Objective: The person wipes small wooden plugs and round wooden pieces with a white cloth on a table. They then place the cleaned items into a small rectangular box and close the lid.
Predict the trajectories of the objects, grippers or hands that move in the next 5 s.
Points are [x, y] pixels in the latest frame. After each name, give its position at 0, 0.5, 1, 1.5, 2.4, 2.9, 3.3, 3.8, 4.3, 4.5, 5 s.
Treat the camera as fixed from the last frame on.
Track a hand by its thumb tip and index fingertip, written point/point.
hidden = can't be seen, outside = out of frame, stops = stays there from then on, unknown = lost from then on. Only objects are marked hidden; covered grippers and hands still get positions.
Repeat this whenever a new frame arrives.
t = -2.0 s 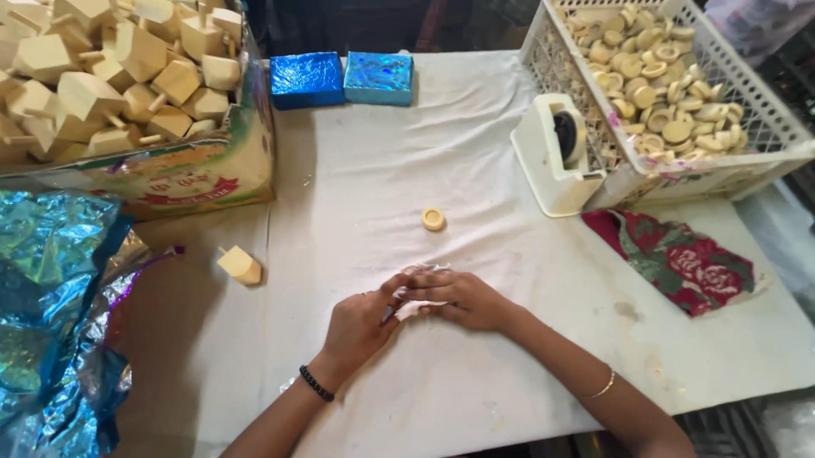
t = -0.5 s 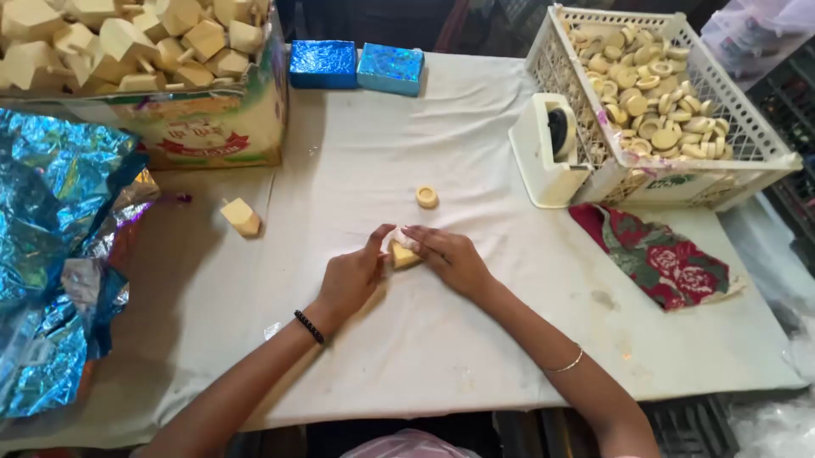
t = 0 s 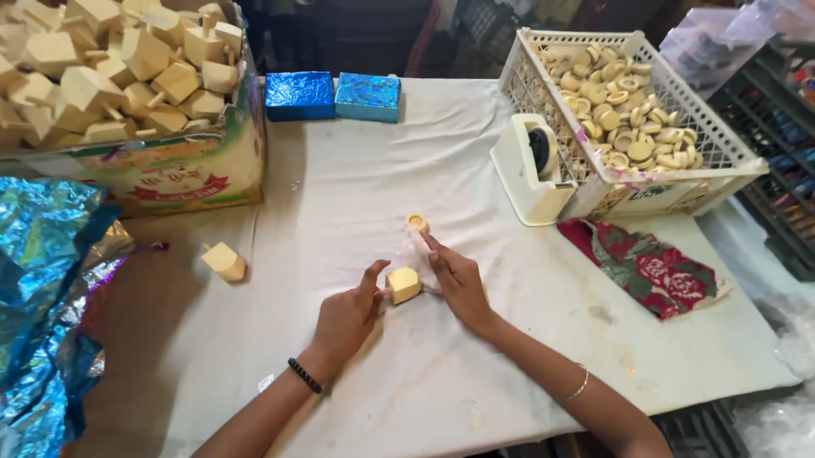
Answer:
wooden plug with peg: [402, 284] [401, 281] [399, 279] [398, 278] [395, 277] [394, 278] [393, 278] hidden hidden hidden [491, 226]
wooden plug with peg: [224, 262] [224, 262] [224, 262] [224, 262] [224, 262] [224, 262] [224, 262] [224, 262] [303, 255] [334, 252] [381, 272]
small white cloth: [422, 256] [420, 270] [432, 277] [400, 282] [435, 273] [400, 292] [429, 286] [382, 282] [404, 258] [412, 249] [433, 226]
left hand: [381, 291]/[382, 257] [393, 301]/[371, 260] [392, 298]/[373, 250] [386, 307]/[363, 242] [391, 294]/[364, 239] [395, 300]/[377, 240] [383, 292]/[367, 241] [383, 294]/[367, 238] [281, 245]/[265, 217] [335, 257]/[327, 219] [382, 294]/[377, 244]
right hand: [431, 252]/[425, 231] [391, 290]/[375, 257] [453, 275]/[421, 259] [411, 241]/[400, 217] [461, 272]/[423, 262] [429, 303]/[400, 293] [443, 278]/[425, 261] [397, 303]/[378, 274] [438, 272]/[415, 258] [472, 223]/[459, 202] [453, 243]/[439, 223]

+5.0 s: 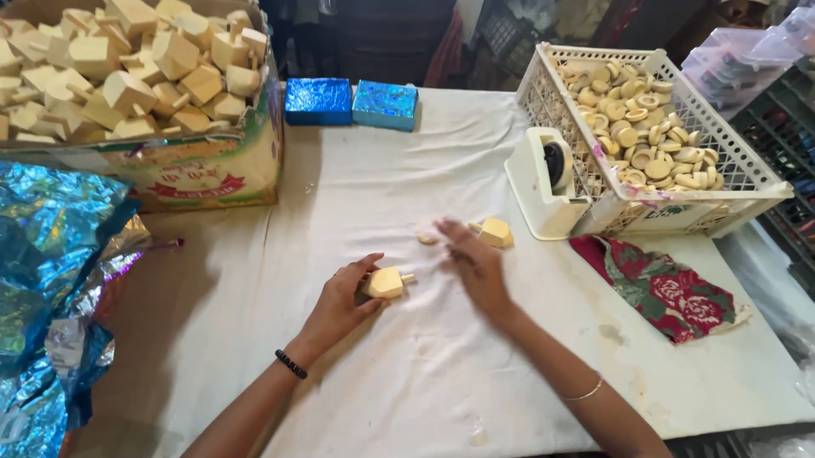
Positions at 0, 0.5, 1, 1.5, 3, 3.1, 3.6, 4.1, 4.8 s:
wooden plug with peg: [385, 282] [392, 285] [401, 287] [400, 295] [393, 304] [395, 307] [394, 302] stops
small white cloth: [437, 238] [411, 276] [414, 315] [421, 300] [408, 296] [411, 300] [410, 295] [413, 293] [414, 288]
left hand: [386, 305]/[381, 255] [388, 294]/[389, 273] [393, 311]/[401, 274] [399, 311]/[402, 272] [401, 316]/[398, 281] [401, 316]/[398, 283] [403, 316]/[397, 278] [402, 317]/[394, 264] [402, 316]/[390, 271]
right hand: [457, 254]/[443, 235] [426, 291]/[410, 266] [419, 301]/[408, 294] [430, 300]/[417, 289] [426, 303]/[408, 286] [426, 305]/[409, 288] [425, 301]/[407, 285] [421, 297]/[411, 281] [419, 293]/[413, 278]

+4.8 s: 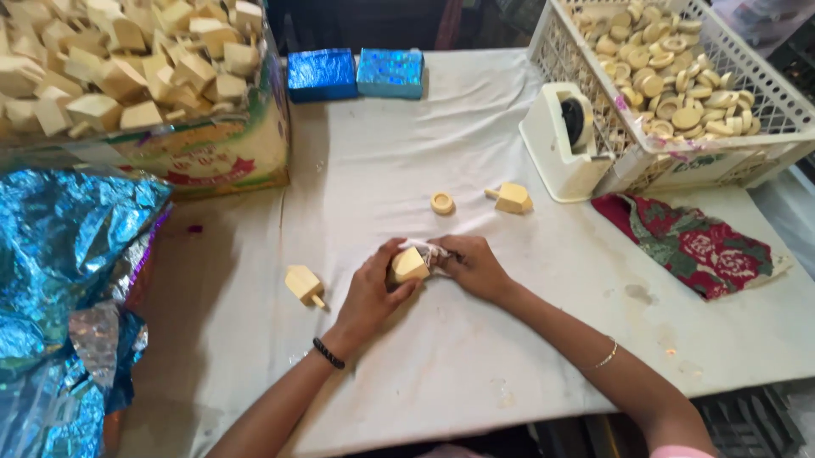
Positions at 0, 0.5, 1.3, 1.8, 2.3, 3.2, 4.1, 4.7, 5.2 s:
wooden plug with peg: [409, 266] [409, 263] [408, 262] [407, 262] [406, 258] [402, 262] [408, 259] [392, 254] [395, 255]
small white cloth: [429, 253] [430, 251] [428, 251] [428, 252] [425, 252] [427, 257] [424, 245] [412, 249] [402, 257]
left hand: [419, 283]/[404, 237] [417, 284]/[404, 238] [415, 280]/[405, 242] [412, 277]/[405, 242] [408, 275]/[398, 236] [404, 278]/[401, 244] [409, 274]/[401, 248] [399, 273]/[390, 237] [405, 287]/[399, 248]
right hand: [435, 258]/[429, 243] [434, 257]/[428, 241] [432, 255]/[426, 241] [430, 255]/[424, 243] [434, 264]/[426, 248] [430, 264]/[425, 248] [439, 254]/[432, 235] [426, 272]/[406, 258] [423, 281]/[398, 277]

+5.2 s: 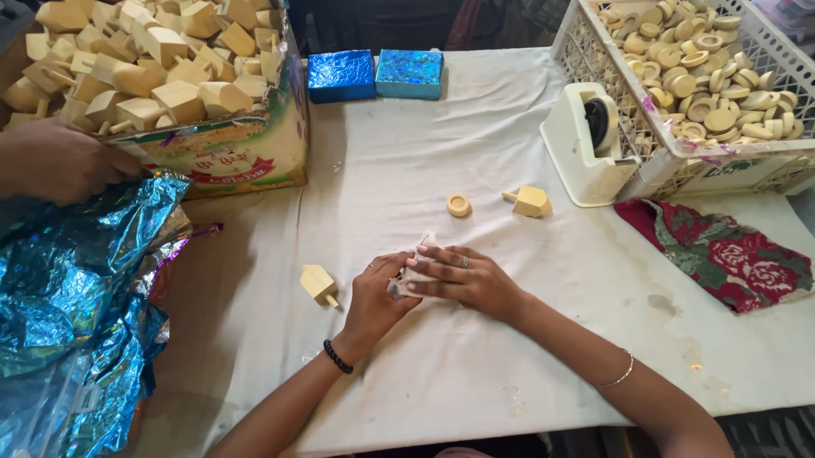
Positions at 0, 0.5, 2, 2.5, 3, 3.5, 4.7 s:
wooden plug with peg: [407, 262] [410, 263] [420, 270] [418, 266] [417, 262] [448, 289] [410, 246]
small white cloth: [414, 265] [426, 263] [431, 258] [410, 260] [434, 256] [431, 253] [422, 268]
left hand: [417, 295]/[411, 255] [416, 286]/[410, 247] [427, 285]/[405, 247] [419, 286]/[403, 243] [423, 278]/[394, 240] [437, 300]/[441, 275] [410, 270]/[390, 231]
right hand: [436, 290]/[410, 285] [445, 279]/[424, 276] [437, 270]/[424, 249] [429, 293]/[409, 269] [439, 266]/[434, 245] [457, 250]/[426, 256] [454, 274]/[431, 246]

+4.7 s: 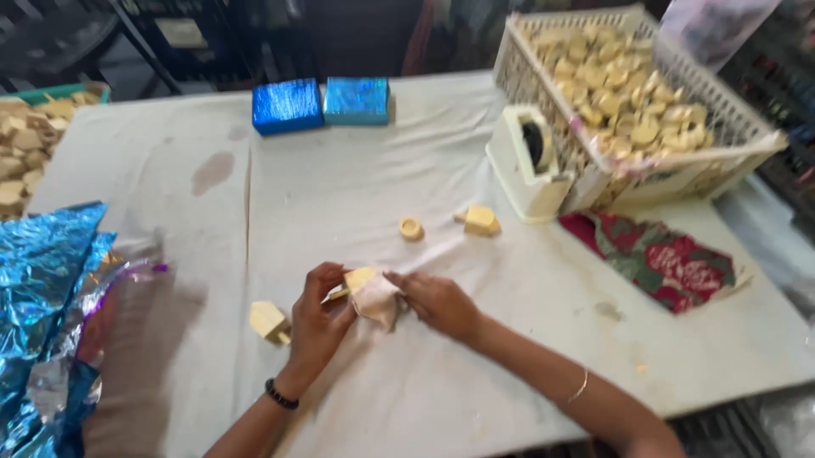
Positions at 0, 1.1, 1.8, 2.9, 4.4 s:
wooden plug with peg: [360, 280] [404, 209] [391, 210] stops
small white cloth: [378, 300] [366, 319] [413, 257] [422, 290] [447, 236]
round wooden piece: [411, 228] [414, 230] hidden [404, 284] [360, 259]
left hand: [366, 303]/[342, 267] [414, 252]/[420, 221] [394, 273]/[397, 246] [406, 301]/[403, 272] [421, 252]/[408, 229]
right hand: [410, 303]/[385, 278] [399, 327]/[383, 315] [424, 275]/[412, 251] [413, 279]/[403, 277] [449, 235]/[447, 225]

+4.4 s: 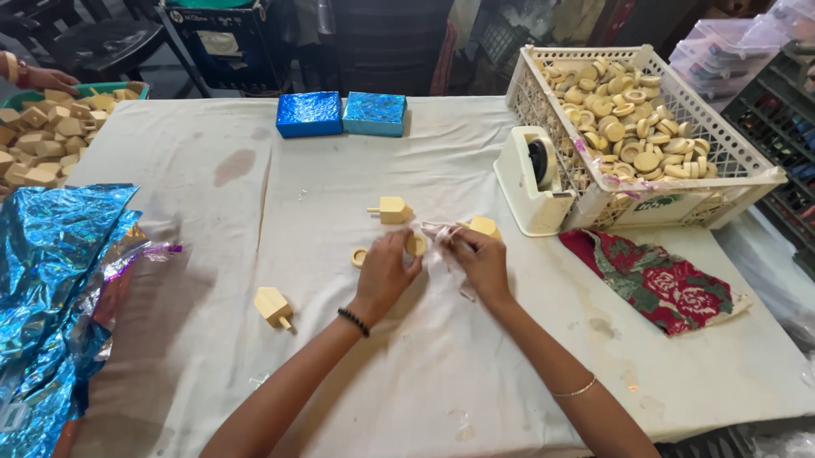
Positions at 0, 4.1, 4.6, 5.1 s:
small white cloth: [447, 242] hidden [609, 275] [609, 275]
round wooden piece: [415, 244] [412, 274] [412, 274] hidden
right hand: [449, 240]/[448, 231] [575, 260]/[588, 262] [514, 278]/[511, 266] [433, 293]/[410, 246]

